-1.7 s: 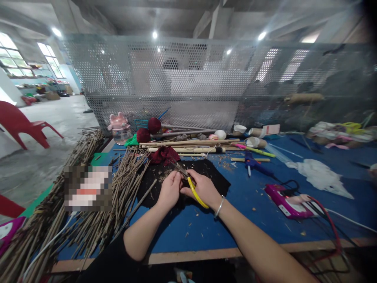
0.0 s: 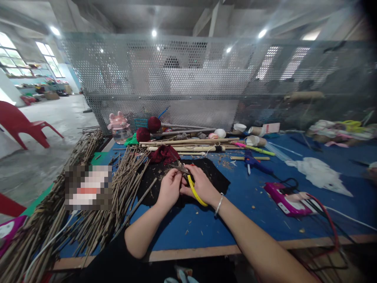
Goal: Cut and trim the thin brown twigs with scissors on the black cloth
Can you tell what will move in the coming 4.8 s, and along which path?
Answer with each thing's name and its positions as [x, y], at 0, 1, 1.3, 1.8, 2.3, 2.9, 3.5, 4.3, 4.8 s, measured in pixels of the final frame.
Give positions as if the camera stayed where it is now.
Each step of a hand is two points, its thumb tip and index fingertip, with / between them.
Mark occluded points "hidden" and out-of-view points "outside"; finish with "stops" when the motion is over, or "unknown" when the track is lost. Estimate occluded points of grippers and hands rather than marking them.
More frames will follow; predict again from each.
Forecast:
left hand: [182, 172]/[184, 175] [182, 172]/[184, 177] [179, 169]/[183, 173] [182, 172]/[184, 172] [181, 172]/[182, 180] [181, 173]/[184, 178] [179, 170]/[183, 173] [182, 173]/[183, 184] [180, 172]/[182, 182]
right hand: [180, 189]/[183, 167] [180, 185]/[184, 174] [181, 184]/[185, 173] [180, 186]/[183, 169] [182, 184]/[185, 173] [180, 186]/[183, 173] [182, 185]/[183, 169] [179, 190]/[184, 171] [180, 187]/[184, 175]

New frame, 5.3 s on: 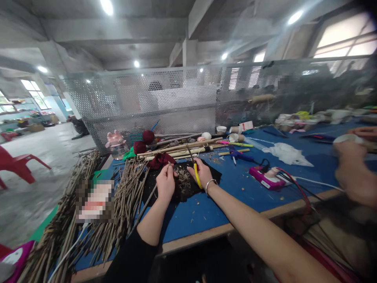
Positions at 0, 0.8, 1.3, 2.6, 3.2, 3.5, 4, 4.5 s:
scissors with yellow and red handles: [195, 166] [190, 162] [183, 161] [181, 172] stops
left hand: [171, 166]/[174, 165] [176, 167]/[178, 168] [172, 164]/[174, 163] [175, 167]/[178, 167] [176, 168]/[179, 167] [178, 170]/[181, 169] [176, 169]/[179, 169] [173, 166]/[174, 165]
right hand: [187, 167]/[191, 160] [186, 166]/[189, 159] [177, 168]/[179, 155] [173, 180]/[177, 166] [174, 179]/[177, 164] [175, 180]/[177, 164] [175, 180]/[178, 166] [175, 177]/[179, 166]

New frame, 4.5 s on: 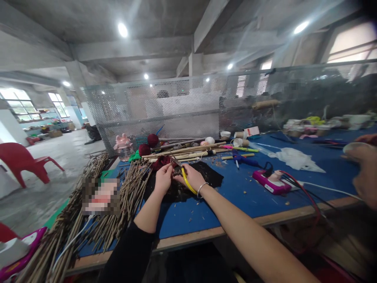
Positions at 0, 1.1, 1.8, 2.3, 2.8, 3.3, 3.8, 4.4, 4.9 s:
scissors with yellow and red handles: [183, 171] [183, 172] [182, 171] [182, 172] [182, 173] [181, 173] [181, 173] [193, 163] [193, 164]
thin brown twig: [171, 165] [173, 166] [173, 166] [173, 166] [172, 167] [171, 166] [171, 166] [178, 168] [182, 169]
left hand: [174, 166]/[176, 165] [173, 167]/[177, 170] [174, 168]/[177, 171] [172, 167]/[175, 172] [172, 168]/[176, 169] [171, 167]/[174, 171] [172, 167]/[174, 171] [178, 170]/[181, 173] [183, 172]/[183, 168]
right hand: [176, 177]/[180, 167] [176, 179]/[179, 169] [176, 178]/[179, 166] [177, 176]/[179, 171] [174, 180]/[178, 166] [175, 181]/[179, 172] [175, 180]/[178, 172] [182, 167]/[186, 161] [182, 170]/[185, 160]

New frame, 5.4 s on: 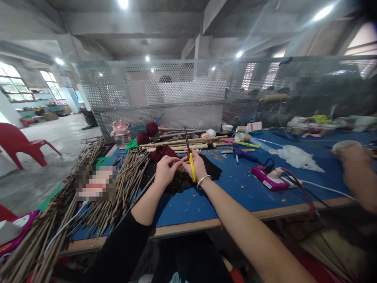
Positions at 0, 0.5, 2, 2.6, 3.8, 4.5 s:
scissors with yellow and red handles: [190, 156] [193, 155] [180, 164] stops
thin brown twig: [180, 160] [179, 160] [172, 156] [172, 158] stops
left hand: [181, 162]/[181, 161] [181, 162]/[177, 160] [175, 156]/[175, 155] stops
right hand: [180, 163]/[183, 150] [182, 160]/[188, 149] [173, 170]/[176, 157] [175, 171]/[176, 160] [174, 170]/[177, 162] [173, 172]/[178, 159]

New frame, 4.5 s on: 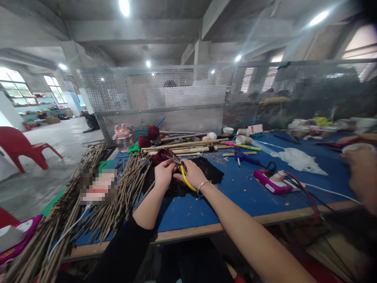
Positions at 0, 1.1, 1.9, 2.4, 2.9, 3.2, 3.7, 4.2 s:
scissors with yellow and red handles: [181, 168] [183, 168] [182, 169] [181, 168] [181, 169] [181, 169] [182, 169] [195, 159]
thin brown twig: [174, 163] [173, 160] [174, 161] [172, 160] [171, 160] [170, 159] [169, 159] [149, 166]
left hand: [177, 162]/[177, 159] [174, 160]/[176, 161] [176, 160]/[179, 161] [173, 160]/[175, 160] [172, 159]/[176, 162] [172, 160]/[175, 164] [170, 159]/[172, 163] [151, 173]/[151, 172]
right hand: [175, 175]/[180, 163] [176, 171]/[179, 165] [174, 174]/[178, 161] [175, 173]/[178, 165] [174, 175]/[177, 164] [173, 176]/[176, 166] [175, 173]/[178, 166] [188, 159]/[189, 158]

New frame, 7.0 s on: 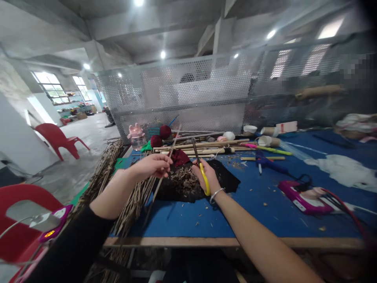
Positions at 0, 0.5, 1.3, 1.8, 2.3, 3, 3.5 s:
scissors with yellow and red handles: [200, 165] [216, 158] [220, 161] [218, 163] [216, 162] [220, 161] [202, 168]
thin brown twig: [163, 173] [191, 200] [200, 192] [197, 196] [191, 197] [203, 195] [198, 207]
left hand: [169, 168]/[170, 166] [197, 178]/[198, 184] [143, 200]/[145, 192] [151, 195]/[147, 185] [206, 176]/[199, 185] [178, 167]/[174, 164] [197, 174]/[193, 167]
right hand: [192, 166]/[194, 164] [208, 156]/[209, 152] [212, 157]/[213, 156] [209, 159]/[210, 157] [204, 160]/[207, 158] [210, 157]/[213, 156] [191, 171]/[194, 163]

